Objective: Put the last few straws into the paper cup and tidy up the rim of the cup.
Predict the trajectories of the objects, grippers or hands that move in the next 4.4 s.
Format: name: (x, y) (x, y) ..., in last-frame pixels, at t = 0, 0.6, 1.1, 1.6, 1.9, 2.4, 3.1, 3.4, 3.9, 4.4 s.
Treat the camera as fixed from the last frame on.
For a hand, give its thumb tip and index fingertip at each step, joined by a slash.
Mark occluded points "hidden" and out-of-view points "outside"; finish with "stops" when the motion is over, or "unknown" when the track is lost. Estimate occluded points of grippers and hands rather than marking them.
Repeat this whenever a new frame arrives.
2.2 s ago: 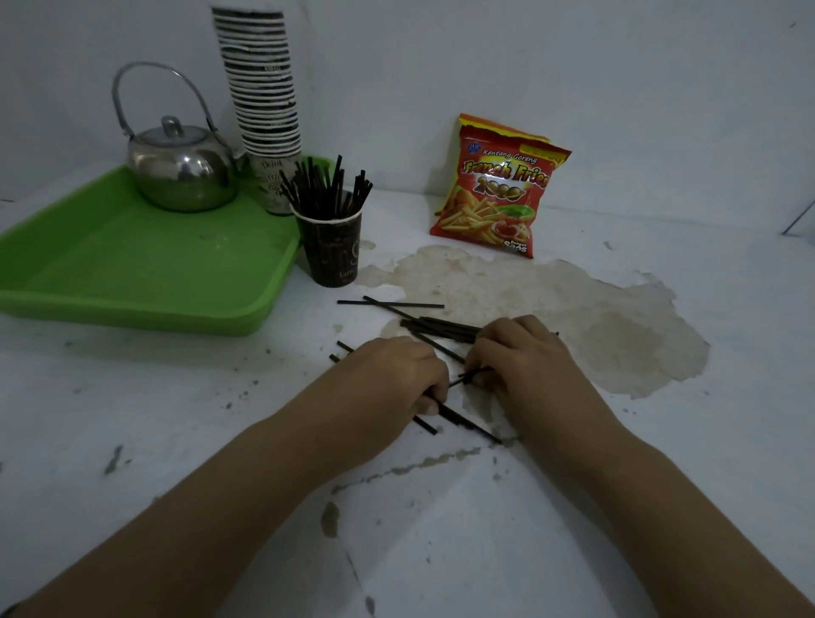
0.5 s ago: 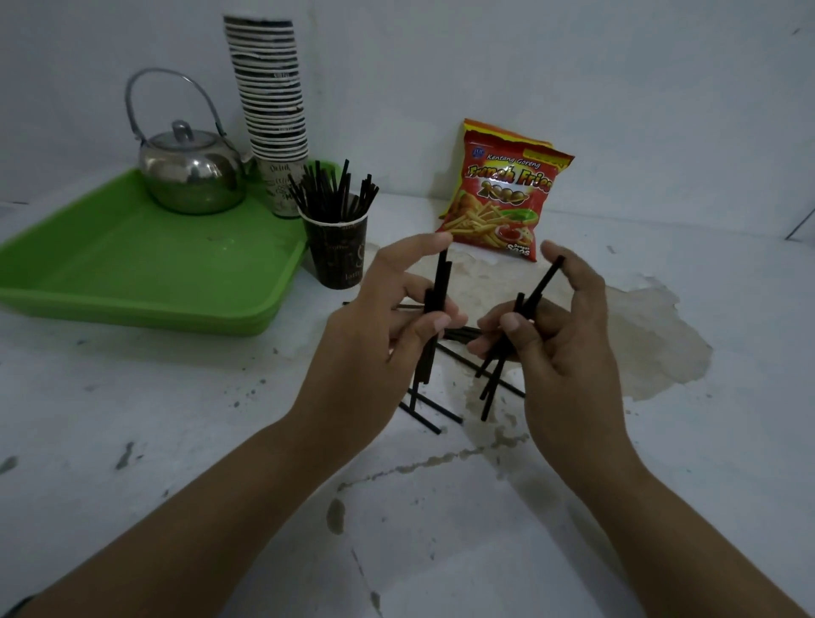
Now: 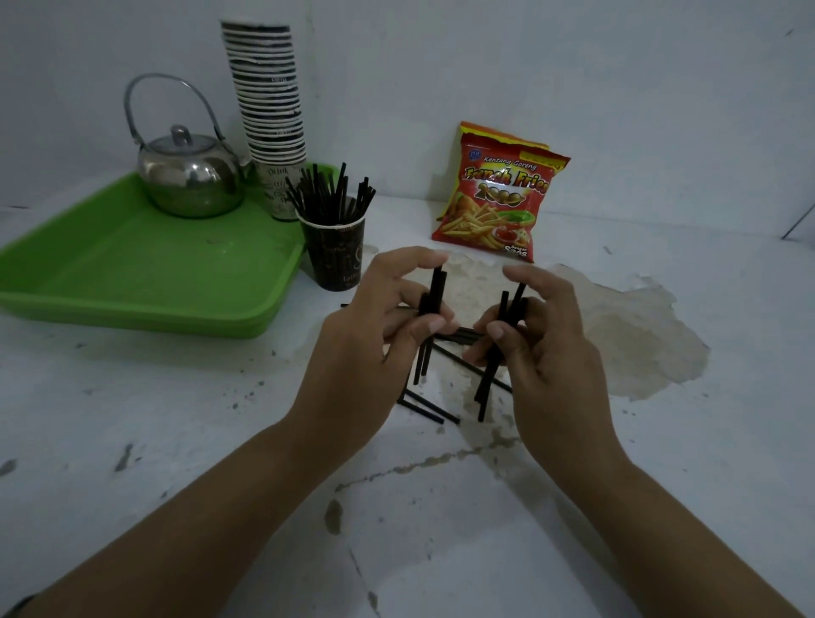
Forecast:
bunch of black straws: (429, 321) (397, 283) (261, 79) (312, 151) hidden hidden hidden hidden hidden hidden
bunch of black straws: (500, 344) (502, 332) (387, 100) hidden hidden hidden hidden hidden hidden hidden
left hand: (437, 312)/(443, 252) (397, 270)/(391, 205) (268, 54)/outside (322, 156)/(331, 126) (316, 165)/(335, 148) (378, 245)/(405, 231) (412, 415)/(428, 397) (419, 404)/(429, 398) (425, 398)/(428, 395) (430, 403)/(437, 405)
right hand: (494, 317)/(503, 274) (507, 300)/(499, 270) (413, 64)/(408, 19) (354, 154)/(343, 132) (368, 177)/(350, 150) (460, 298)/(442, 288) (455, 362)/(443, 331) (461, 358)/(453, 353) (460, 360)/(457, 333) (475, 356)/(459, 346)

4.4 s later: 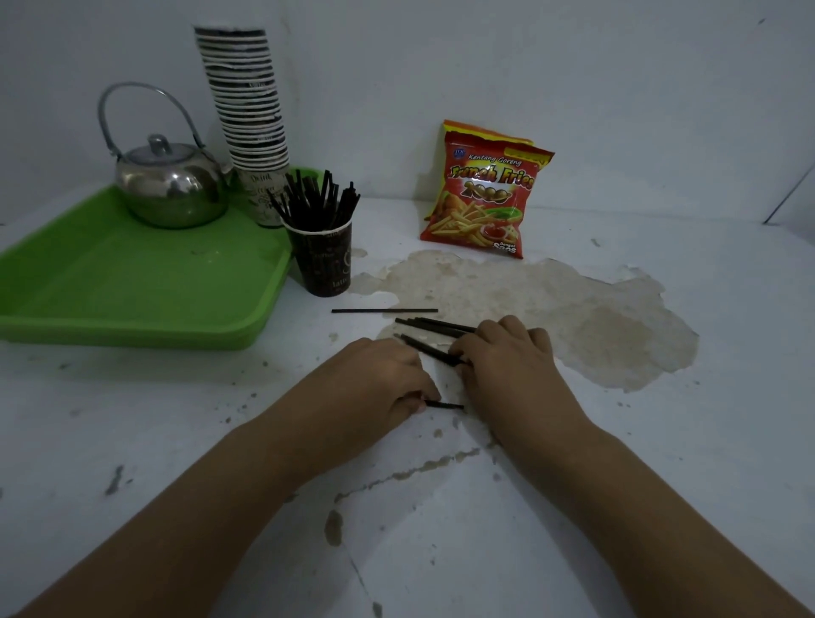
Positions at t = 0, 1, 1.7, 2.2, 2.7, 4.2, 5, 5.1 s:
pair of black straws: (430, 403) (426, 332) (396, 330) (399, 334) (398, 322) hidden hidden hidden
bunch of black straws: (446, 357) (461, 342) (527, 293) (507, 313) (502, 316) (339, 187) hidden hidden
left hand: (426, 406)/(434, 407) (435, 345)/(450, 296) (406, 304)/(400, 236) (412, 308)/(420, 263) (402, 305)/(400, 292) (246, 212)/(268, 206) (291, 188)/(284, 119) (329, 233)/(347, 193)
right hand: (470, 356)/(452, 346) (475, 353)/(455, 334) (509, 299)/(539, 232) (499, 318)/(522, 236) (496, 306)/(504, 257) (347, 185)/(341, 156) (333, 166)/(365, 110) (353, 166)/(391, 117)

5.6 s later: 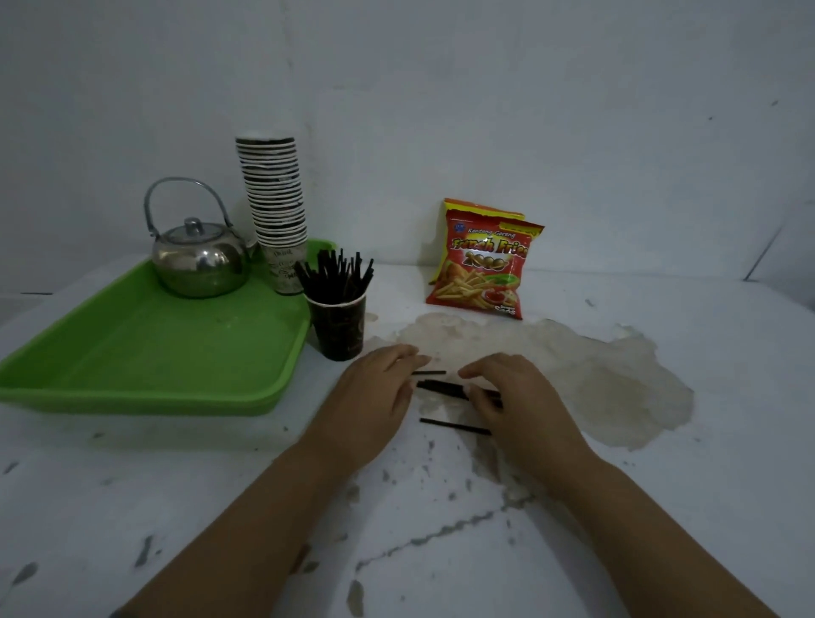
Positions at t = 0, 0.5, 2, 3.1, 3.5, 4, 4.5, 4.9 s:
pair of black straws: hidden hidden hidden (363, 302) (270, 179) (321, 244) (322, 251) hidden
bunch of black straws: (456, 390) (462, 398) (512, 349) (452, 323) (362, 210) (354, 221) (346, 252) hidden
left hand: (412, 376)/(428, 351) (405, 382)/(421, 352) (464, 414)/(481, 402) (375, 295)/(340, 214) (291, 194)/(220, 104) (332, 262)/(312, 199) (330, 257)/(324, 237) (314, 248)/(320, 256)
right hand: (468, 380)/(456, 369) (470, 390)/(450, 368) (513, 348)/(504, 335) (468, 311)/(501, 269) (393, 226)/(422, 192) (381, 234)/(407, 201) (358, 275)/(359, 242) (364, 285)/(355, 257)

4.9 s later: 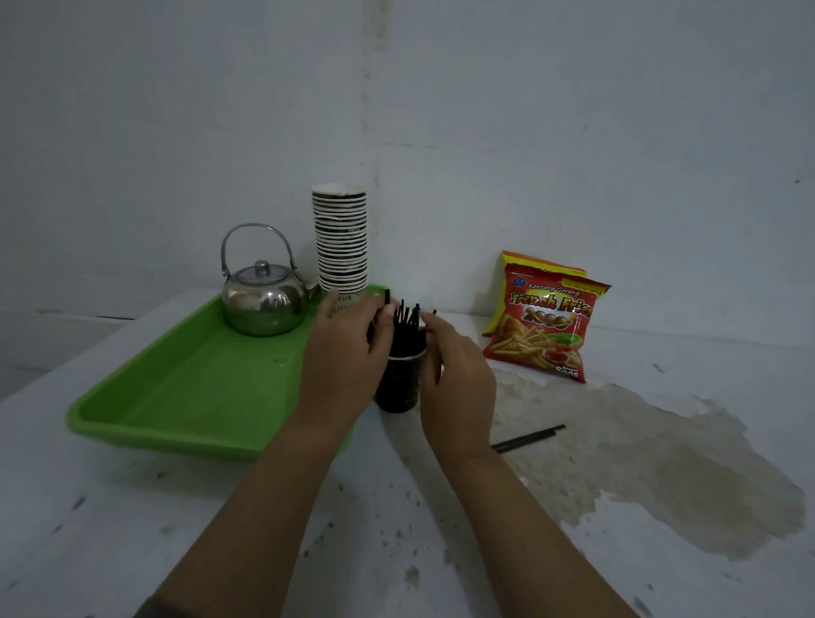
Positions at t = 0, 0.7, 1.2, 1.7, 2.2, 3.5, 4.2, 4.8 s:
dark paper cup: (400, 384) (400, 384) (400, 384) (400, 384) (400, 384) (400, 384) (400, 384) (435, 361)
black straw: (517, 445) (517, 445) (534, 443) (512, 439) (491, 436) (362, 284) hidden hidden
black straw: (526, 437) (526, 437) (526, 437) (532, 440) (539, 444) (423, 286) hidden hidden
left hand: (386, 304)/(388, 310) (385, 311)/(416, 281) (519, 433)/(526, 425) (501, 433)/(507, 435) (502, 424)/(501, 408) (369, 268)/(363, 253) (398, 320)/(379, 291) (430, 356)/(384, 300)
right hand: (432, 343)/(422, 313) (455, 331)/(450, 310) (542, 426)/(534, 395) (514, 440)/(497, 430) (530, 451)/(526, 449) (443, 281)/(463, 251) (409, 351)/(442, 308) (423, 361)/(443, 323)

